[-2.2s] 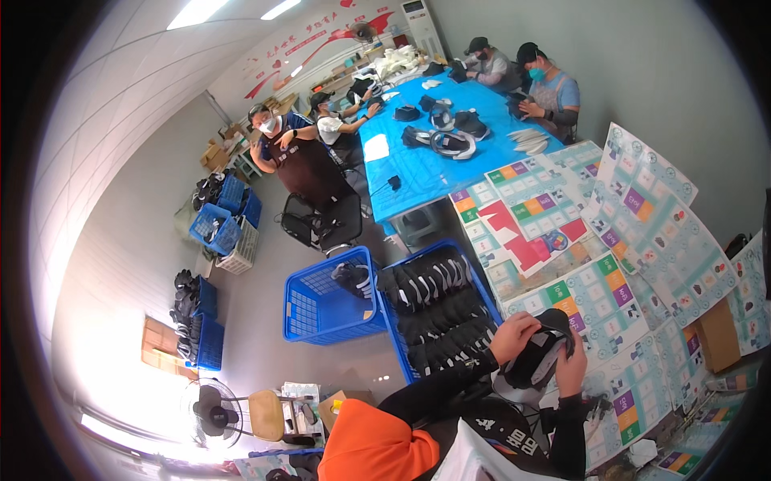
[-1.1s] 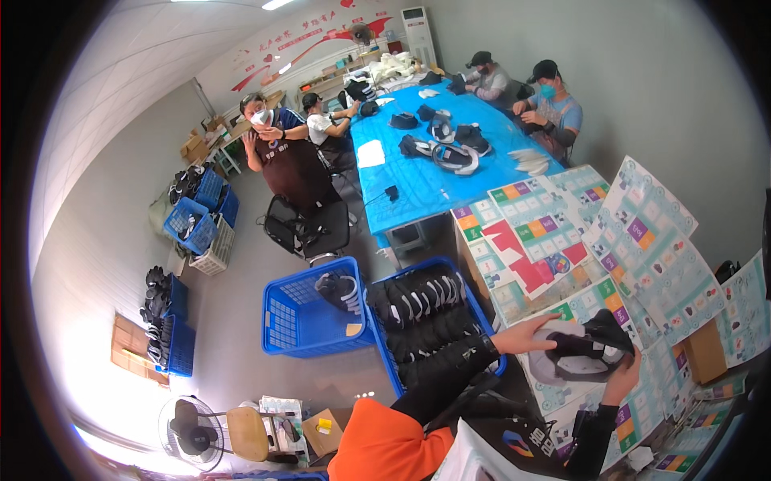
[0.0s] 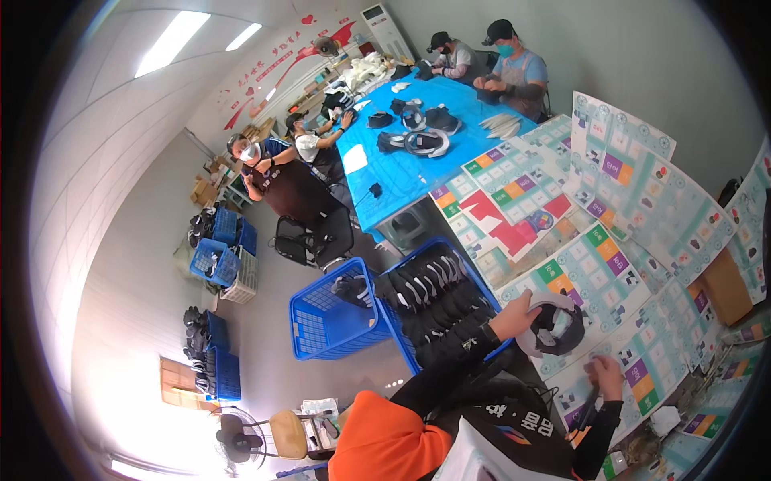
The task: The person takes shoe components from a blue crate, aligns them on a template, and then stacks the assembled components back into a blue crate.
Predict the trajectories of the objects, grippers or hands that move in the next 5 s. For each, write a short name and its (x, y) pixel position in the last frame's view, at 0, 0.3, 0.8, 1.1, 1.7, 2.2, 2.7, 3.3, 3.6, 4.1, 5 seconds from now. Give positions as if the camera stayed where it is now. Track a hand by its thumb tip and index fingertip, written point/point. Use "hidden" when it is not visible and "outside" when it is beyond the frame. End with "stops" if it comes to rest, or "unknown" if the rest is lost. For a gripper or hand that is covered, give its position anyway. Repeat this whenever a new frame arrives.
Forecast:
black and grey shoe upper: (553, 326) (550, 311) (525, 317) (519, 318) (519, 311) (570, 306) (551, 343) (582, 309) (581, 310) (579, 310) (583, 315)
glue spray gun with hose: (594, 387) (594, 387) (594, 387) (594, 387) (603, 378) (607, 373) (606, 377) (605, 382) (607, 383) (606, 382) (578, 359)
left hand: (539, 311)/(529, 303) (536, 294)/(531, 282) (512, 304)/(508, 292) (499, 320)/(511, 301) (513, 295)/(510, 283) (564, 305)/(571, 288) (544, 333)/(564, 317) (589, 320)/(591, 303) (588, 316)/(583, 307) (582, 314)/(581, 303) (578, 312)/(577, 305)
right hand: (596, 360)/(594, 358) (659, 311)/(660, 285) (652, 323)/(628, 248) (586, 256)/(558, 246) (627, 294)/(613, 319) (598, 374)/(616, 372) (640, 314)/(628, 314) (595, 392)/(613, 387) (594, 392)/(611, 388) (598, 390)/(611, 387) (576, 366)/(574, 364)

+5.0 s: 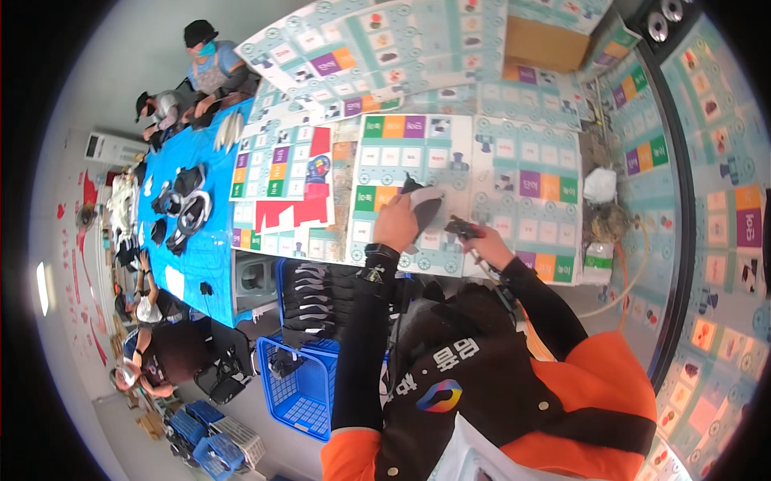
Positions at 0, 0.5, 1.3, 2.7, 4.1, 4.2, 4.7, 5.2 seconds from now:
black and grey shoe upper: (422, 206) (424, 204) (420, 208) (425, 209) (373, 271) (352, 286) (127, 255) hidden
glue spray gun with hose: (464, 230) (452, 224) (444, 224) (450, 224) (520, 205) (516, 202) (518, 213) (494, 215)
left hand: (413, 209)/(407, 204) (426, 191)/(413, 192) (414, 204)/(402, 205) (423, 194)/(412, 193) (349, 282)/(349, 281) (329, 294)/(321, 288) (248, 260)/(261, 254) (410, 356)/(406, 353)
right hand: (468, 242)/(464, 240) (456, 236)/(456, 230) (451, 233)/(452, 232) (456, 234)/(459, 232) (521, 213)/(531, 197) (518, 210)/(522, 196) (502, 230)/(501, 222) (470, 259)/(468, 251)

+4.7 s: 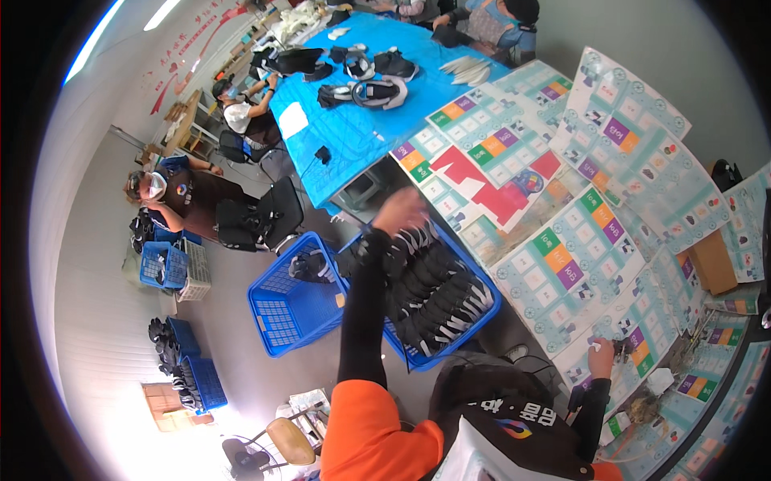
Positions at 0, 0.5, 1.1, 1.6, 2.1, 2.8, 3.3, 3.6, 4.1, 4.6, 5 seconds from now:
stack of black shoe uppers: (448, 315) (448, 315) (448, 315) (448, 315) (448, 315) (433, 313) (436, 312) (434, 315) (414, 314) (447, 219) (505, 194)
left hand: (413, 189)/(419, 194) (418, 370)/(415, 365) (434, 322)/(434, 328) (406, 363)/(408, 368) (404, 344)/(410, 356) (412, 338)/(417, 348) (412, 334)/(420, 347) (417, 338)/(423, 340) (384, 343)/(389, 341) (404, 178)/(398, 166) (520, 163)/(516, 140)
right hand: (594, 348)/(597, 342) (564, 350)/(566, 344) (542, 331)/(541, 325) (471, 306)/(470, 304) (470, 298)/(473, 295) (453, 286)/(458, 273) (450, 284)/(456, 281) (449, 296)/(452, 293) (447, 314)/(452, 310) (488, 286)/(489, 271) (453, 251)/(452, 249)

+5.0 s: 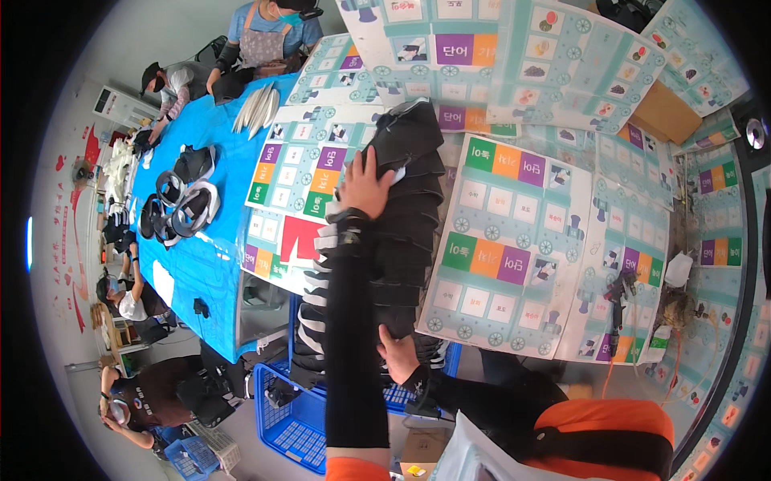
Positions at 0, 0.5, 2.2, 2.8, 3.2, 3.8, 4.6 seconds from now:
stack of black shoe uppers: (392, 234) (384, 213) stops
black and grey shoe upper: hidden hidden (526, 412) (532, 390) (545, 377) (563, 345) (584, 299)
left hand: (390, 173)/(368, 147) (322, 343)/(325, 348) (513, 401)/(512, 388) (503, 376)/(499, 372) (528, 344)/(525, 346) (534, 374)/(522, 348) (576, 292)/(563, 286)
right hand: (382, 328)/(381, 322) (418, 330)/(411, 317) (550, 391)/(552, 380) (548, 358)/(548, 356) (575, 331)/(573, 326) (601, 311)/(606, 300) (610, 307)/(611, 299)

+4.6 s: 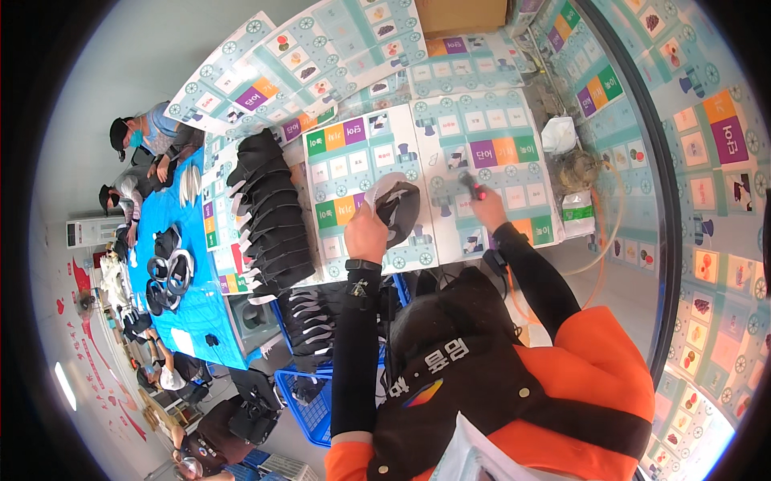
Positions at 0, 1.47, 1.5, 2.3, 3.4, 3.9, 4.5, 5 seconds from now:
glue spray gun with hose: (473, 188) (431, 227) (432, 225) (439, 214) (479, 179) (468, 185) (476, 184) (476, 184)
black and grey shoe upper: (395, 208) (398, 215) (398, 214) (399, 210) (351, 277) (119, 310) hidden hidden
black and grey shoe upper: (282, 274) (282, 274) (282, 274) (282, 274) (282, 274) (282, 274) (297, 299) (350, 268)
left hand: (377, 208)/(369, 208) (379, 212)/(370, 217) (379, 212)/(371, 217) (379, 205)/(370, 205) (326, 303)/(331, 296) (256, 297)/(234, 288) (290, 295)/(282, 288) (338, 278)/(323, 263)
right hand: (473, 202)/(474, 194) (438, 231)/(440, 234) (438, 232)/(441, 236) (447, 220)/(445, 219) (486, 189)/(483, 169) (472, 190)/(468, 182) (418, 224)/(414, 217) (366, 253)/(367, 246)

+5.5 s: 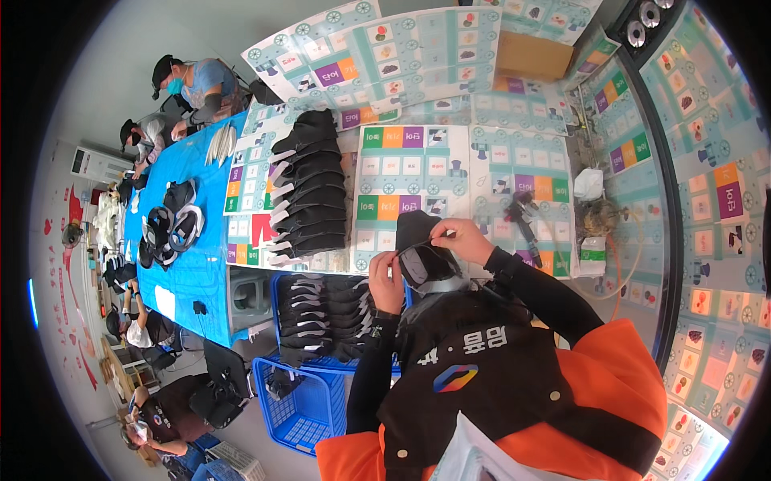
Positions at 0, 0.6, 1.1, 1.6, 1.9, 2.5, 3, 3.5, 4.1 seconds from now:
glue spray gun with hose: (518, 210) (518, 210) (518, 210) (518, 210) (517, 209) (483, 231) (482, 230) (475, 231) (475, 242)
black and grey shoe upper: (424, 254) (433, 252) (431, 238) (431, 221) (449, 218) (456, 218) (452, 222) stops
left hand: (396, 258)/(395, 253) (401, 243)/(403, 246) (397, 221)/(401, 208) (405, 213)/(395, 209) (443, 204)/(431, 203) (452, 200)/(441, 203) (447, 207)/(434, 205) (443, 210)/(431, 212) (439, 211)/(428, 214)
right hand: (435, 243)/(438, 241) (441, 234)/(443, 231) (439, 215)/(423, 196) (480, 217)/(489, 203) (519, 220)/(526, 208) (484, 244)/(482, 238) (482, 240)/(481, 243) (478, 237)/(476, 238) (479, 250)/(478, 253)

